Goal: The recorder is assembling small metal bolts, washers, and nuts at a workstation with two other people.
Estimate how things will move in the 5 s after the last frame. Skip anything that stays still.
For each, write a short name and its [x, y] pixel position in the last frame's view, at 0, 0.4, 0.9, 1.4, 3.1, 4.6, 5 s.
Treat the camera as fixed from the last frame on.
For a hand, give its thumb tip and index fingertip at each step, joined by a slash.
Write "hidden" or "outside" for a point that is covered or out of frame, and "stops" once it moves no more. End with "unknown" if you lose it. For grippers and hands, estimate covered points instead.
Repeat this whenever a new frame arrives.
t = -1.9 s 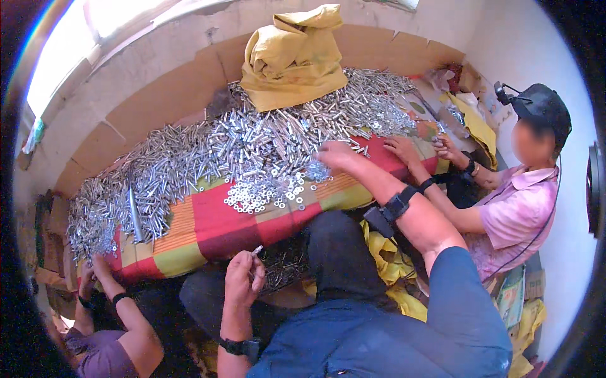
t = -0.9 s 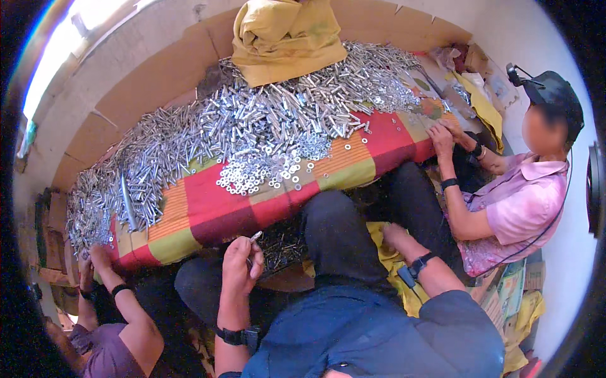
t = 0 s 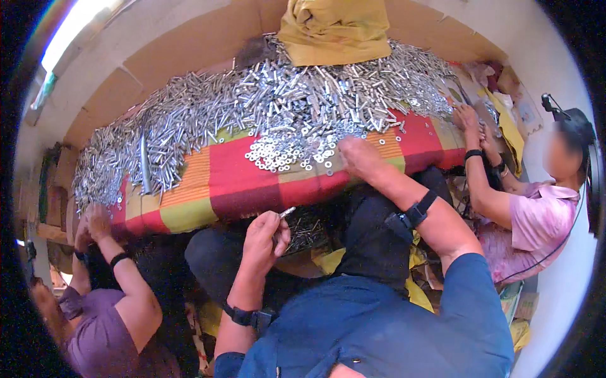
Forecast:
small metal washer: hidden [319, 171] [296, 205] [292, 205] hidden hidden hidden
right hand: [343, 154]/[345, 151] [325, 171]/[325, 169] [298, 207]/[296, 205] [297, 205]/[293, 200] [293, 204]/[289, 204] [287, 205]/[289, 207] [284, 203]/[287, 205]

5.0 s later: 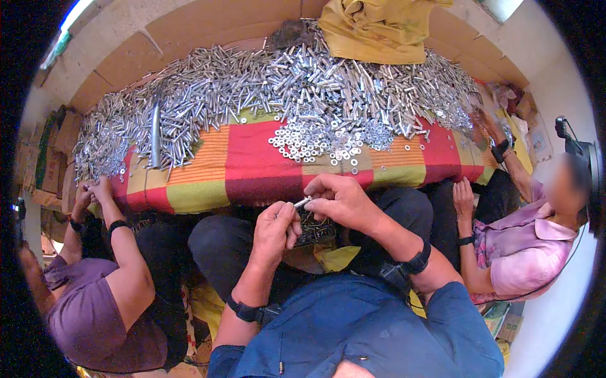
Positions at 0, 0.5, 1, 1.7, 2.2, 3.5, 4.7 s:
left hand: [289, 203]/[296, 219] [291, 205]/[296, 221] [288, 203]/[295, 218] [310, 199]/[311, 213] [292, 204]/[299, 209] [299, 209]/[308, 233] [308, 213]/[315, 232]
right hand: [309, 197]/[310, 199] [309, 206]/[313, 204] [308, 206]/[307, 196] [338, 155]/[341, 152] [353, 128]/[352, 123] [310, 217]/[309, 214] [321, 219]/[320, 219]

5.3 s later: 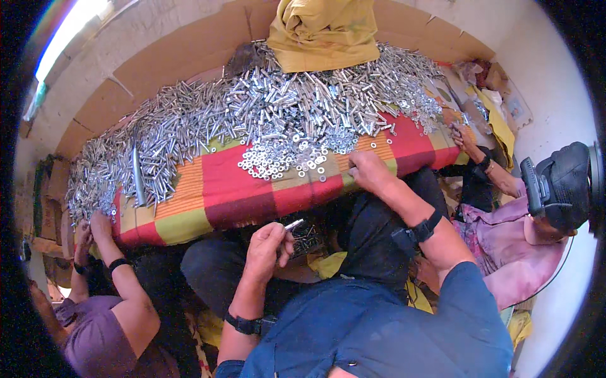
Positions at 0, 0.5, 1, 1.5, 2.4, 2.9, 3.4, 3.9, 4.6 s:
silver sleeved anchor bolt: [294, 225] [288, 225] [286, 222] [285, 217] [271, 206] [261, 208] [263, 213] [263, 216] [271, 215]
small metal washer: hidden hidden [321, 167] [291, 211] hidden hidden hidden hidden hidden
silver hex nut: hidden hidden hidden hidden hidden hidden hidden [284, 160] [277, 209]
left hand: [280, 224]/[289, 239] [276, 224]/[285, 239] [273, 223]/[283, 236] [277, 222]/[286, 231] [259, 209]/[274, 218] [249, 213]/[264, 220] [252, 217]/[266, 225] [254, 220]/[266, 228] [261, 218]/[271, 226]
right hand: [351, 168]/[354, 165] [323, 178]/[325, 175] [325, 173]/[324, 170] [292, 209]/[293, 207] [279, 198]/[279, 199] [289, 163]/[291, 159] [296, 164]/[293, 164] [291, 167]/[289, 164] [283, 212]/[279, 208]

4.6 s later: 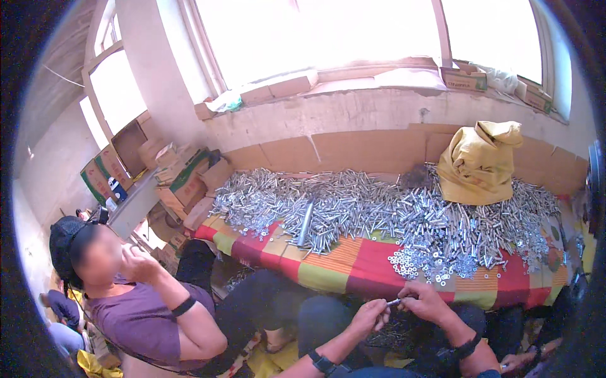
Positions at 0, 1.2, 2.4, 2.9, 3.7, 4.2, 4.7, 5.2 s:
silver sleeved anchor bolt: [393, 302] [394, 306] [395, 317] hidden hidden hidden hidden hidden
silver hex nut: [401, 300] [401, 304] [401, 316] hidden hidden hidden hidden hidden
left hand: [384, 302]/[387, 311] [386, 304]/[388, 315] [388, 315]/[387, 322] [369, 297]/[373, 306] [311, 298]/[315, 300] [303, 307]/[307, 309] [305, 303]/[309, 305] [307, 303]/[309, 304]
right hand: [404, 303]/[402, 299] [402, 303]/[402, 308] [403, 314]/[403, 322] [450, 297]/[455, 295] [414, 334]/[417, 326] [388, 333]/[382, 323] [387, 328]/[378, 317] [382, 325]/[373, 315]

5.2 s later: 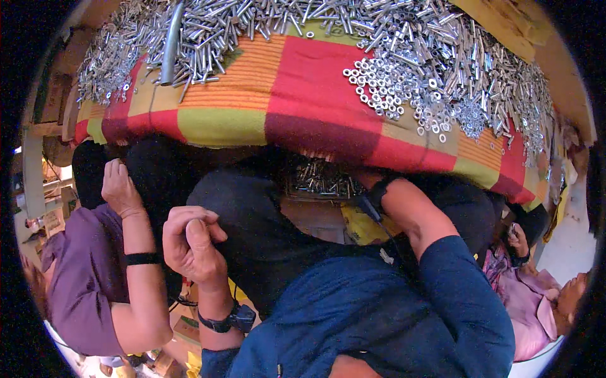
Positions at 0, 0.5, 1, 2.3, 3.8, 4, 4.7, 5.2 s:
left hand: [194, 219]/[202, 213] [188, 228]/[197, 226] [190, 224]/[198, 219] [217, 209]/[221, 208] [188, 230]/[192, 225] [187, 229]/[187, 224] [194, 225]/[201, 223] [203, 215]/[210, 219]
right hand: [332, 169]/[317, 153] [326, 184]/[313, 171] [330, 188]/[319, 175] [326, 175]/[321, 167] [336, 217]/[330, 211] [334, 218]/[328, 212] [324, 212]/[314, 206] [396, 191]/[393, 181]

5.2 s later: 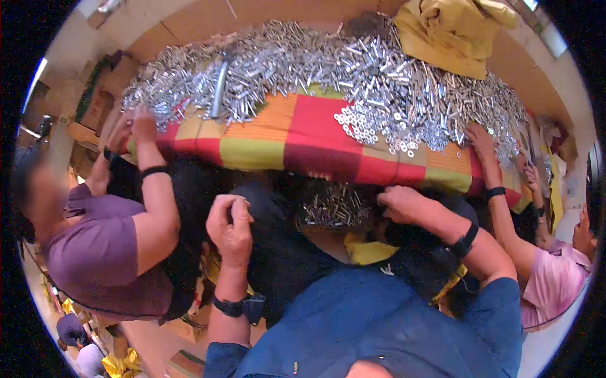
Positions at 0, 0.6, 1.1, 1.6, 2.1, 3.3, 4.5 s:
handful of silver bolts: hidden hidden hidden hidden [268, 72] [295, 74] [344, 141]
left hand: [239, 200]/[243, 204] [253, 191]/[255, 190] [262, 190]/[263, 188] [260, 197]/[258, 193] [253, 202]/[252, 197] [248, 202]/[250, 199] [358, 153]/[357, 147]
right hand: [390, 212]/[386, 205] [374, 215]/[370, 205] [343, 202]/[341, 190] [297, 102]/[289, 89] [272, 87]/[265, 75] [296, 78]/[297, 73] [346, 134]/[338, 131]

